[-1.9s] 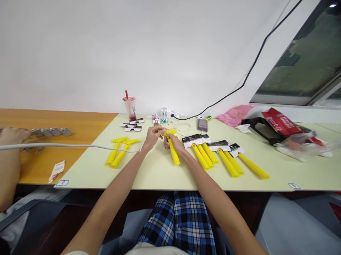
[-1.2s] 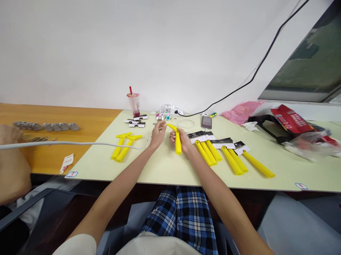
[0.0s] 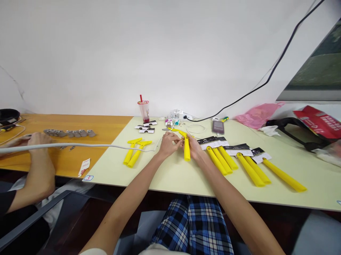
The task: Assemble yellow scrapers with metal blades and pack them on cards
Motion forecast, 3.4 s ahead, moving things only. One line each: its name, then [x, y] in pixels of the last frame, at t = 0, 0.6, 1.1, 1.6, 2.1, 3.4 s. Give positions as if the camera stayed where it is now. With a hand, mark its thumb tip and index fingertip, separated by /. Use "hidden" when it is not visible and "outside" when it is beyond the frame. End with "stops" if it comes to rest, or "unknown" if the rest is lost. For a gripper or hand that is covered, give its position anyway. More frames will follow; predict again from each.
left hand: [181, 141]/[182, 142] [180, 143]/[180, 144] [175, 134]/[176, 135] [174, 134]/[174, 134] [174, 138]/[176, 139] [173, 139]/[178, 141]
right hand: [185, 134]/[183, 135] [184, 135]/[183, 136] [183, 135]/[183, 136] [179, 137]/[178, 138] [177, 140]/[178, 141] [178, 141]/[180, 142]

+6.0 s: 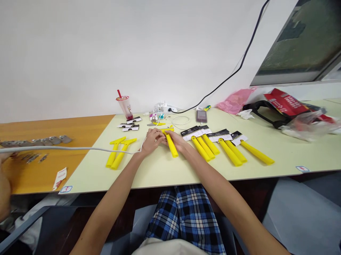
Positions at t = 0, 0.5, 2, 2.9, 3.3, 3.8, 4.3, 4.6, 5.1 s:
yellow scraper: [170, 143] [170, 147] [167, 138] [160, 127] [157, 133] [157, 135] stops
left hand: [164, 137]/[164, 138] [164, 131]/[162, 134] [173, 134]/[175, 125] [167, 133]/[166, 118] [161, 132]/[160, 117] [161, 134]/[160, 120] [161, 133]/[159, 125] stops
right hand: [163, 133]/[162, 130] [158, 138]/[152, 137] [166, 125]/[163, 127] [166, 122]/[166, 129] [172, 120]/[174, 124] [172, 122]/[175, 125] [171, 121]/[176, 126] [173, 122]/[172, 120] [172, 121]/[173, 123]

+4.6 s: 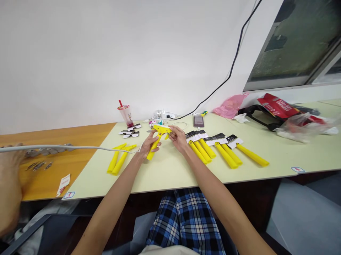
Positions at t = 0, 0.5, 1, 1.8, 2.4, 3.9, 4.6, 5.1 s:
yellow scraper: [156, 141] [155, 142] [155, 142] [156, 141] [160, 147] [163, 151] stops
left hand: [160, 137]/[159, 129] [160, 136]/[159, 130] [160, 137]/[158, 131] [158, 135]/[156, 131] [163, 139]/[162, 136] [168, 142]/[168, 139] stops
right hand: [170, 128]/[170, 126] [169, 127]/[171, 128] [169, 127]/[172, 129] [167, 125]/[171, 131] [167, 126]/[170, 130] [162, 135]/[170, 139] [162, 136]/[168, 137] [161, 136]/[170, 135]

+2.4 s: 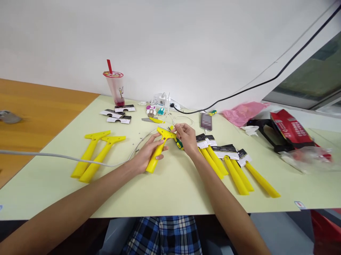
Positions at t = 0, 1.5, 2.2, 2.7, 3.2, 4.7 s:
yellow scraper: [159, 149] [162, 157] [162, 157] [162, 158] [158, 150] [157, 148]
left hand: [166, 140]/[163, 134] [173, 148]/[172, 141] [172, 147]/[171, 141] [173, 149]/[172, 140] [166, 141]/[164, 133] [164, 139]/[162, 130]
right hand: [175, 123]/[176, 128] [167, 135]/[174, 141] [167, 136]/[173, 139] [166, 138]/[176, 136] [181, 126]/[182, 123] [176, 124]/[175, 124]

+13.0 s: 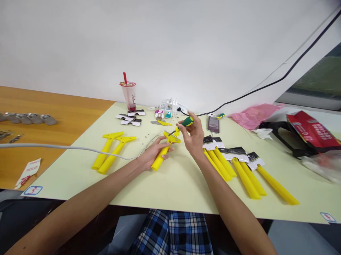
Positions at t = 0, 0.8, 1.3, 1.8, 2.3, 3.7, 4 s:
green and yellow screwdriver: [183, 125] [185, 124] [183, 125] [197, 124] [192, 125] [191, 129] [191, 129]
left hand: [172, 144]/[168, 136] [173, 144]/[169, 137] [172, 141]/[168, 134] [169, 137]/[165, 130] [170, 138]/[166, 131] [170, 141]/[168, 134] [169, 141]/[167, 134]
right hand: [180, 125]/[187, 111] [179, 126]/[188, 113] [180, 130]/[189, 114] [194, 126]/[205, 114] [190, 127]/[200, 114] [183, 128]/[196, 113] [184, 128]/[196, 114]

